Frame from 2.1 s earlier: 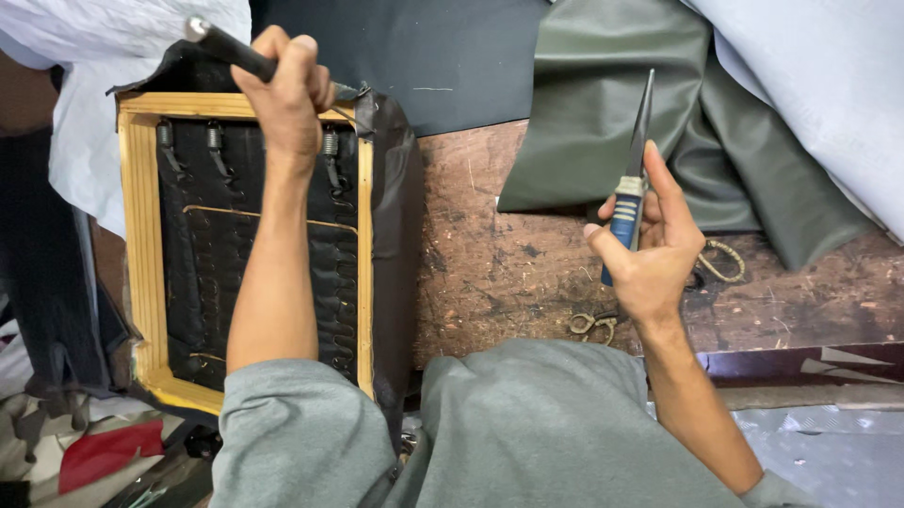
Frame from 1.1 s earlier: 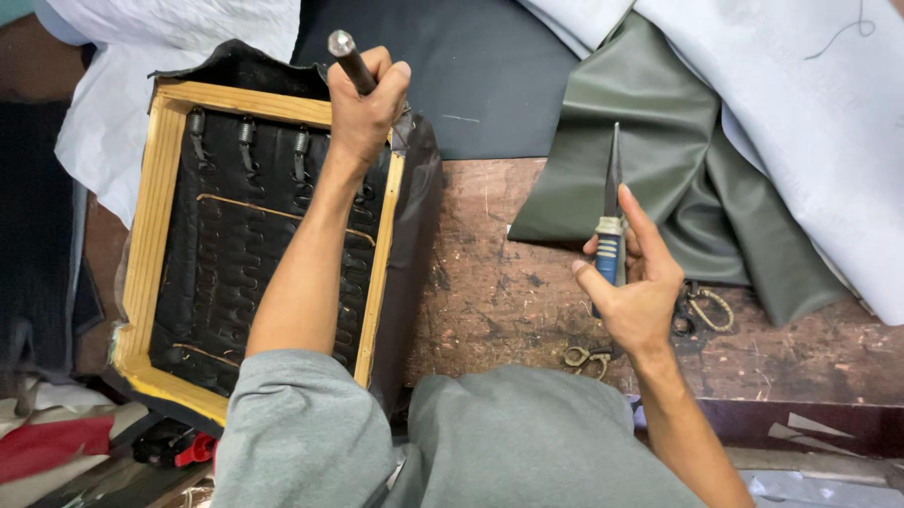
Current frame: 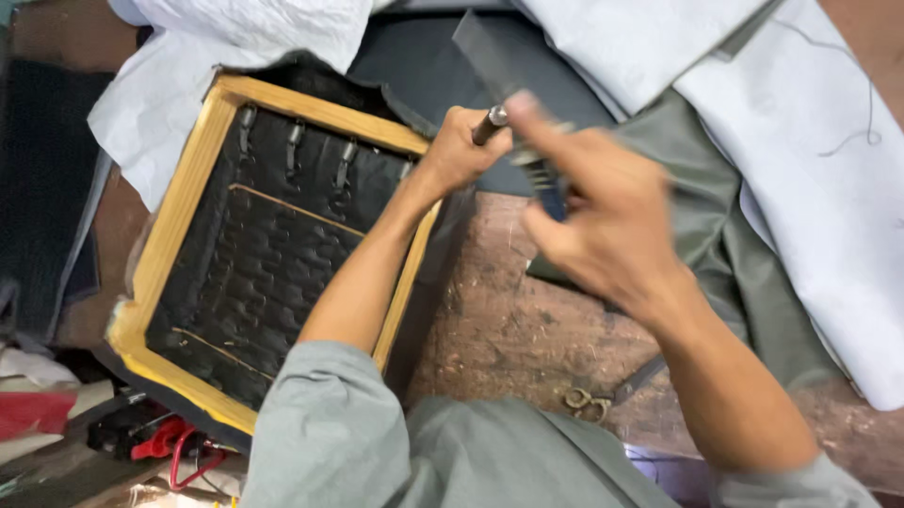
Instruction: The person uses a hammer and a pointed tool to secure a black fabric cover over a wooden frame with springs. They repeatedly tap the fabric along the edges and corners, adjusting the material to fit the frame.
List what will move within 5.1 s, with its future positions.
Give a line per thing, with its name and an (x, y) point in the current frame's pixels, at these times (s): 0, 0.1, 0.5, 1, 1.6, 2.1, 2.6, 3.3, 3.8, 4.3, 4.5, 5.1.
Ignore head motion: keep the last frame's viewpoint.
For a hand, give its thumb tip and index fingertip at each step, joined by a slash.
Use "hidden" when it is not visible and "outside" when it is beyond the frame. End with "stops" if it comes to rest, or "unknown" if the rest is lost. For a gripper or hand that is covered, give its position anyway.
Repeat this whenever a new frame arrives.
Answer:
dark-handled screwdriver with metal cap: (476, 137) (468, 130) (367, 157) (367, 172) (432, 123) (464, 149) (442, 165) (483, 198) (528, 218) (502, 198) (491, 197) (442, 161)
blue-handled long-nose pliers: (531, 152) (615, 128) (645, 190) (627, 239) (638, 262) (648, 268) (647, 267) (649, 266) (618, 284) (670, 292) (663, 263) (582, 227)
left hand: (506, 139)/(485, 147) (502, 131)/(482, 143) (350, 118)/(348, 142) (344, 147)/(348, 167) (462, 92)/(440, 129) (499, 127)/(466, 153) (476, 138)/(450, 169) (514, 172)/(498, 190) (557, 209)/(542, 208) (530, 185)/(524, 190) (519, 175)/(510, 183) (468, 137)/(462, 149)
right hand: (532, 186)/(514, 91) (565, 163)/(601, 72) (599, 219)/(670, 144) (594, 273)/(643, 206) (609, 289)/(655, 231) (618, 293)/(663, 239) (618, 292)/(660, 239) (624, 293)/(667, 239) (603, 284)/(631, 245) (578, 268)/(594, 208) (570, 243)/(590, 174) (563, 244)/(579, 164)

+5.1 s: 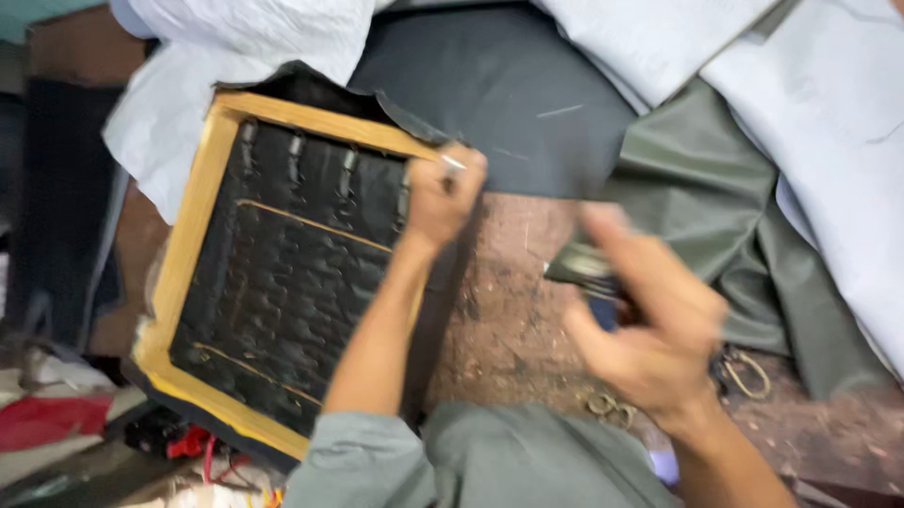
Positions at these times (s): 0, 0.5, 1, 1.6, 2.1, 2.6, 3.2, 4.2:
dark-handled screwdriver with metal cap: (448, 175) (367, 199) (352, 182) (433, 186) (497, 204) (471, 212) (408, 223) (416, 227)
blue-handled long-nose pliers: (593, 264) (678, 279) (668, 293) (683, 307) (666, 302) (642, 322) (640, 309) (636, 321)
left hand: (475, 148)/(469, 162) (349, 172)/(346, 194) (361, 141)/(353, 179) (470, 161)/(443, 192) (532, 216)/(514, 217) (505, 217)/(483, 219) (452, 201)/(420, 225) (456, 203)/(428, 228)
right hand: (574, 278)/(590, 198) (632, 308)/(706, 237) (628, 322)/(692, 254) (641, 329)/(704, 271) (634, 326)/(699, 277) (587, 308)/(621, 265) (615, 328)/(656, 282) (614, 342)/(651, 294)

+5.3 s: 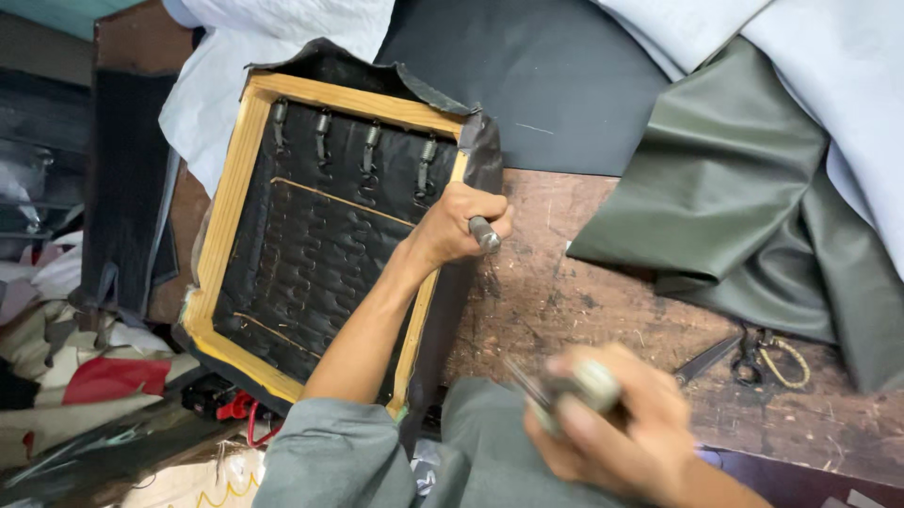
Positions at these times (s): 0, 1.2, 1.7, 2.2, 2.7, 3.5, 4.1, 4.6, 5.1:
dark-handled screwdriver with metal cap: (473, 224) (357, 199) (357, 196) (369, 202) (419, 217) (470, 223) (371, 195) (341, 203) (345, 216)
blue-handled long-nose pliers: (576, 388) (659, 270) (650, 272) (648, 277) (646, 278) (571, 307) (683, 256) (648, 277) (655, 283)
left hand: (508, 215)/(481, 224) (331, 166)/(334, 194) (367, 156)/(358, 192) (384, 164)/(371, 200) (446, 185)/(435, 219) (501, 201)/(483, 217) (354, 157)/(349, 182) (345, 168)/(338, 202) (350, 176)/(345, 210)
right hand: (514, 356)/(509, 328) (629, 306)/(671, 240) (627, 309)/(660, 241) (625, 312)/(657, 244) (624, 317)/(654, 250) (519, 304)/(511, 227) (637, 298)/(703, 221) (610, 316)/(664, 239) (620, 316)/(674, 245)

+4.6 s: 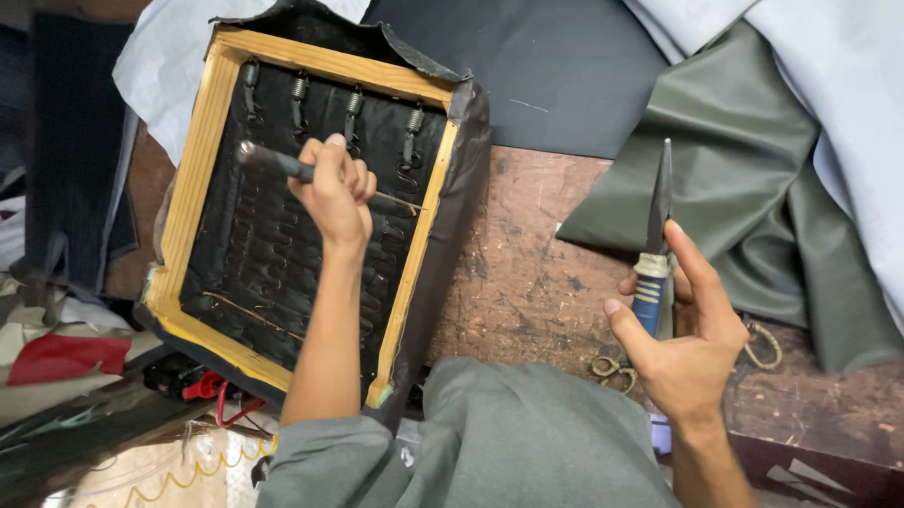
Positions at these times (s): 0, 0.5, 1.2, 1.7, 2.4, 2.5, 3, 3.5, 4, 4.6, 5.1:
dark-handled screwdriver with metal cap: (328, 178) (334, 192) (361, 205) (460, 251) (327, 173) (326, 173) (310, 172) (332, 196) (375, 206) (454, 246) (334, 189)
blue-handled long-nose pliers: (653, 265) (660, 272) (657, 273) (637, 403) (668, 264) (673, 258) (654, 276) (658, 279) (646, 284) (590, 364) (699, 263)
left hand: (333, 140)/(325, 177) (340, 149)/(333, 185) (379, 165)/(370, 202) (495, 223)/(468, 248) (324, 140)/(318, 168) (313, 142)/(309, 173) (305, 135)/(302, 169) (339, 156)/(333, 191) (396, 170)/(387, 202) (488, 219)/(465, 241) (321, 161)/(317, 187)
right hand: (612, 304)/(672, 227) (622, 303)/(681, 233) (623, 311)/(679, 242) (547, 345)/(575, 312) (622, 304)/(691, 234) (626, 300)/(698, 227) (616, 312)/(674, 240) (621, 314)/(678, 244) (613, 320)/(662, 254) (514, 346)/(515, 295) (639, 313)/(730, 238)

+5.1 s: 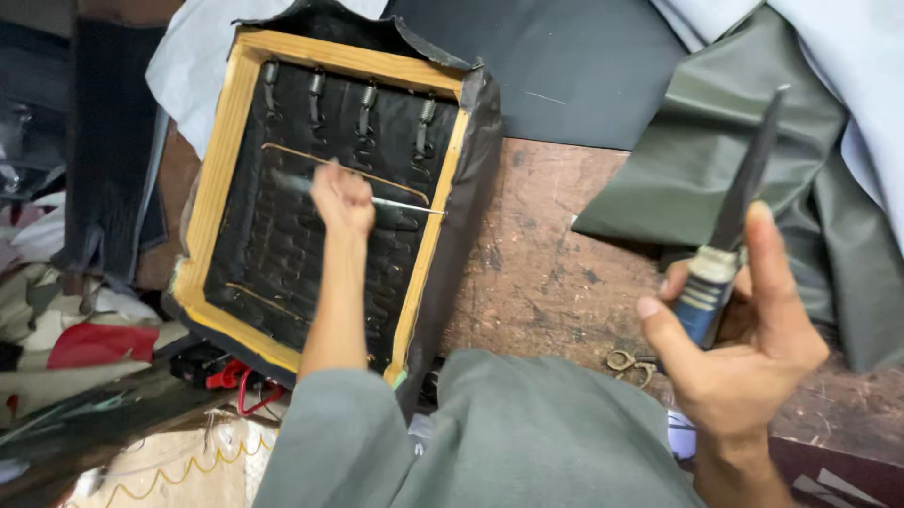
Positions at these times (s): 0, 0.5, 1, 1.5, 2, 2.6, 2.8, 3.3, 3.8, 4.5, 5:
dark-handled screwdriver with metal cap: (353, 196) (322, 219) (346, 224) (357, 234) (371, 244) (456, 281) (449, 273) (362, 201) (342, 213) (350, 225) (367, 215)
blue-handled long-nose pliers: (715, 265) (675, 288) (688, 293) (673, 297) (672, 300) (519, 334) (500, 326) (658, 287) (637, 309) (633, 313) (587, 333)
left hand: (342, 170)/(338, 195) (309, 185)/(311, 213) (347, 188)/(342, 218) (362, 197)/(355, 229) (382, 213)/(378, 242) (487, 250)/(469, 275) (481, 242)/(460, 267) (342, 174)/(339, 198) (329, 178)/(330, 207) (355, 187)/(350, 220) (348, 174)/(346, 199)
right hand: (654, 317)/(747, 239) (627, 328)/(699, 243) (638, 328)/(713, 247) (630, 333)/(695, 254) (632, 338)/(693, 264) (507, 385)/(471, 342) (496, 391)/(486, 351) (622, 324)/(676, 247) (614, 343)/(647, 265) (609, 346)/(638, 268) (573, 361)/(582, 286)

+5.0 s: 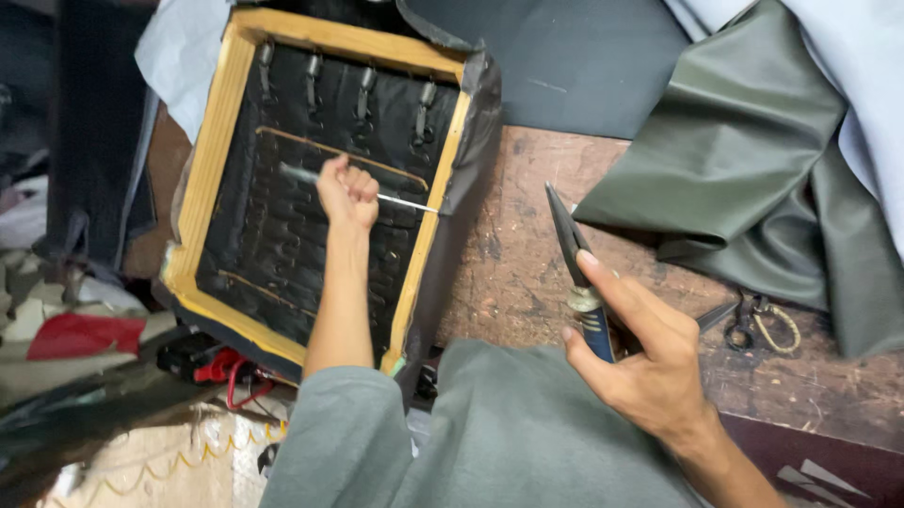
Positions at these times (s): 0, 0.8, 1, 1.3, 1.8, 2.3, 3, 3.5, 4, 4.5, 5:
dark-handled screwdriver with metal cap: (356, 190) (367, 243) (370, 262) (383, 260) (386, 237) (407, 239) (419, 234) (397, 234) (418, 259) (312, 259) (413, 283)
blue-handled long-nose pliers: (585, 298) (581, 302) (573, 310) (593, 307) (614, 298) (636, 297) (652, 299) (656, 298) (664, 309) (671, 315) (653, 315)
left hand: (337, 147)/(334, 173) (400, 206)/(376, 229) (413, 229)/(390, 232) (419, 228)/(399, 240) (421, 228)/(407, 236) (447, 225)/(430, 227) (453, 221)/(438, 226) (421, 223)/(420, 225) (448, 252)/(434, 252) (371, 252)/(330, 270) (441, 277)/(432, 270)
right hand: (569, 327)/(583, 250) (577, 330)/(567, 291) (565, 334)/(559, 315) (591, 331)/(580, 308) (617, 313)/(600, 296) (636, 311)/(625, 294) (648, 310)/(645, 302) (652, 311)/(649, 304) (657, 320)/(658, 302) (670, 325)/(666, 319) (651, 328)/(648, 315)

